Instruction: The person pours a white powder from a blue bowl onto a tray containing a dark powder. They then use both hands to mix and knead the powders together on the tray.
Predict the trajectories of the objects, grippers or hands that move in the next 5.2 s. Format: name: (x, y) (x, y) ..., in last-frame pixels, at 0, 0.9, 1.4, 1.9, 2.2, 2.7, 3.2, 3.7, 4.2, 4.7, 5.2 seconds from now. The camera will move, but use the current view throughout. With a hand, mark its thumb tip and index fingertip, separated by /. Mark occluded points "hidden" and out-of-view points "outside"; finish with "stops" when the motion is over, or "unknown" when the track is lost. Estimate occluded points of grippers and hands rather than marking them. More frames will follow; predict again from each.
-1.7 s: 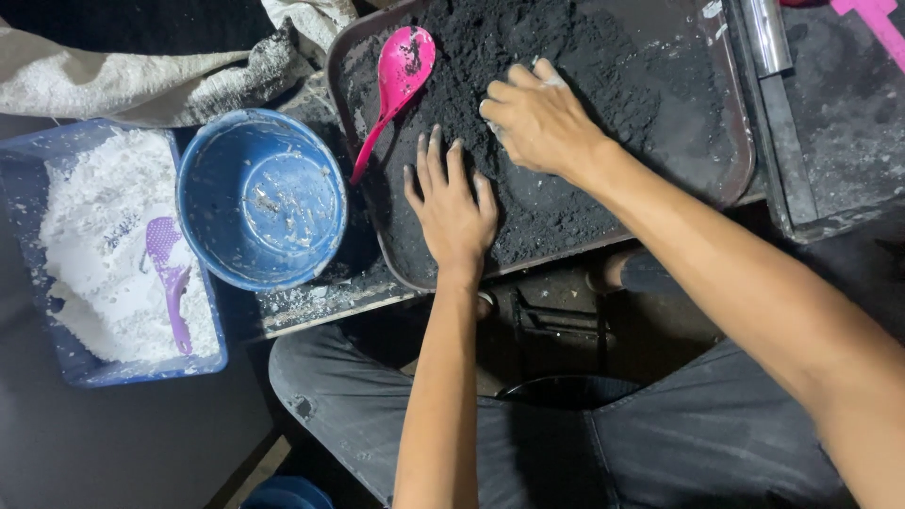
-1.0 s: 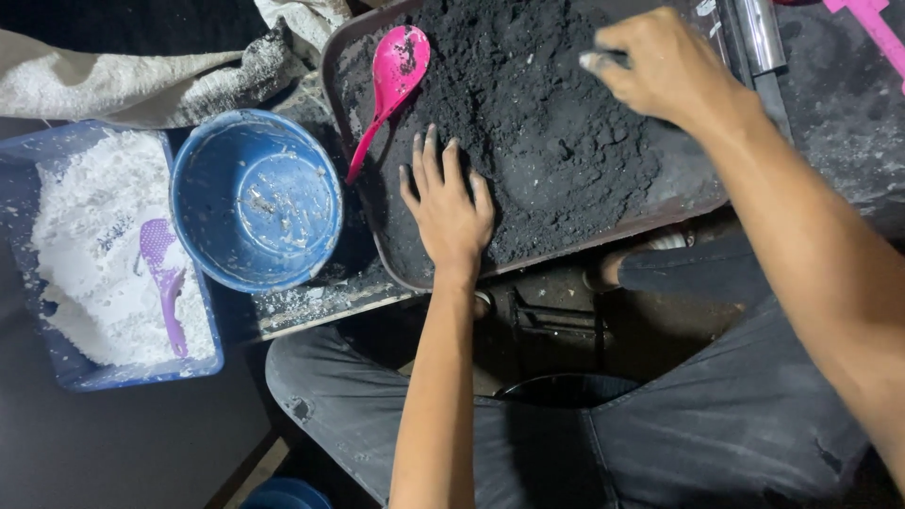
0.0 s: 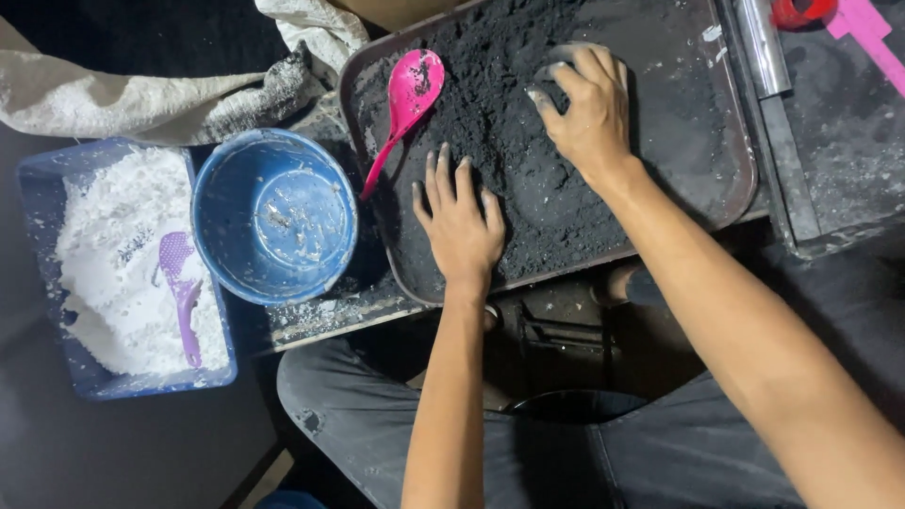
dark powder: (523, 127) (530, 126) (537, 132) (535, 129) (533, 127) (533, 129) (534, 131) (537, 135) stops
right hand: (536, 94)/(545, 79) (544, 162)/(562, 131) (534, 126)/(550, 121) (536, 65)/(562, 71) (559, 182)/(568, 164) (516, 137)/(539, 147) (499, 103)/(517, 103) (522, 197)/(530, 146) (545, 187)/(527, 157) (516, 115)/(530, 135) (549, 180)/(535, 114)

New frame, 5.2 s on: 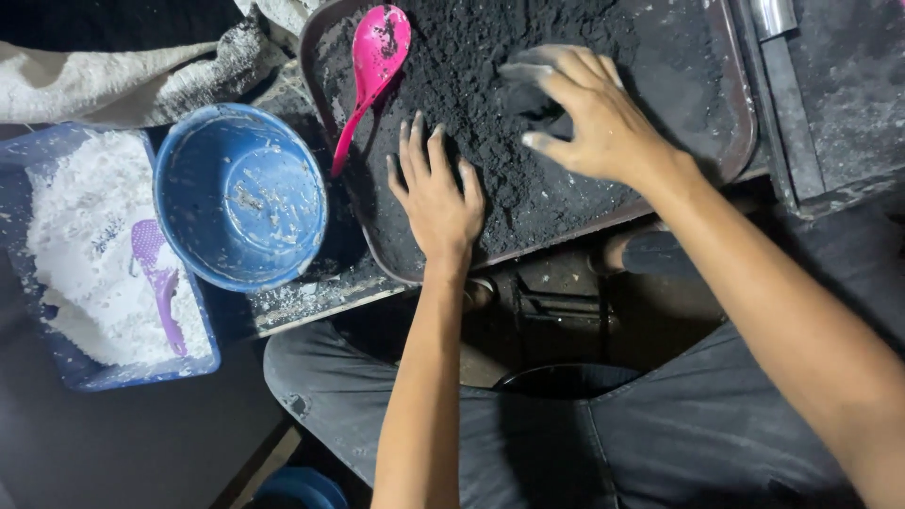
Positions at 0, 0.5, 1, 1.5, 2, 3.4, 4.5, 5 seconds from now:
pink plastic spoon: (375, 68) (375, 68) (361, 99) stops
left hand: (463, 163)/(445, 128) (425, 160)/(404, 117) (364, 160)/(360, 128) (501, 255)/(452, 172) (488, 198)/(455, 113) (512, 184)/(438, 130) (454, 218)/(432, 172) (445, 148)/(425, 120)
right hand: (527, 145)/(507, 71) (528, 125)/(529, 70) (534, 124)/(541, 70) stops

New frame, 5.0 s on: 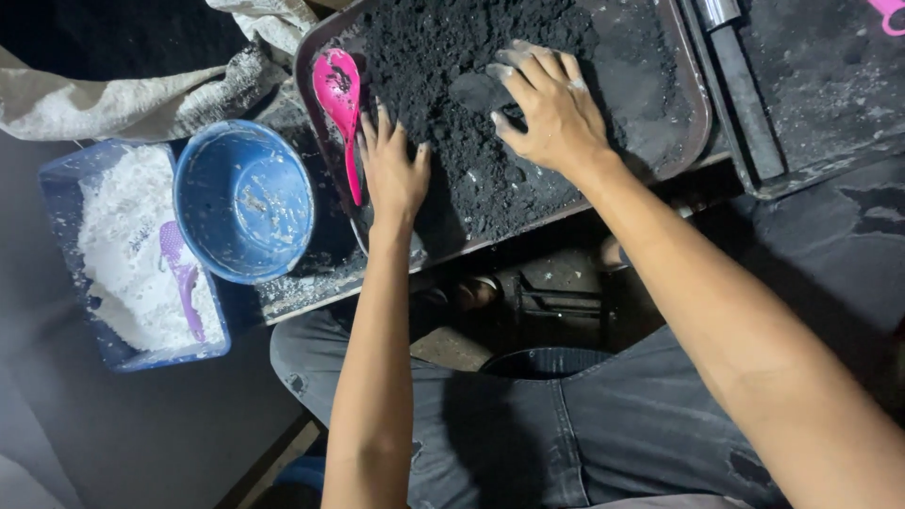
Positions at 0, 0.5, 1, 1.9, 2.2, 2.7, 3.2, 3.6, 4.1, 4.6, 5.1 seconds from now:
left hand: (424, 146)/(405, 122) (434, 163)/(432, 145) (466, 197)/(454, 160) (478, 170)/(444, 145) (483, 161)/(441, 139) (407, 137)/(387, 103) (409, 123)/(407, 117) (425, 131)/(411, 104) (401, 112)/(399, 108) (434, 36)/(413, 77) (430, 48)/(424, 73)

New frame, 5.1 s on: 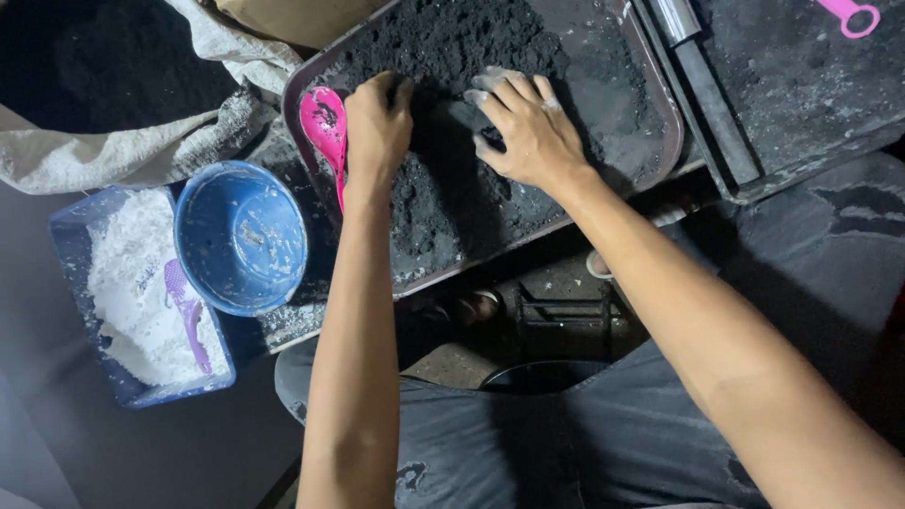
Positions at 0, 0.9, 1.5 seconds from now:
left hand: (406, 84)/(403, 107) (422, 186)/(415, 179) (421, 151)/(396, 118)
right hand: (473, 137)/(474, 94) (470, 141)/(472, 95) (440, 165)/(442, 89)

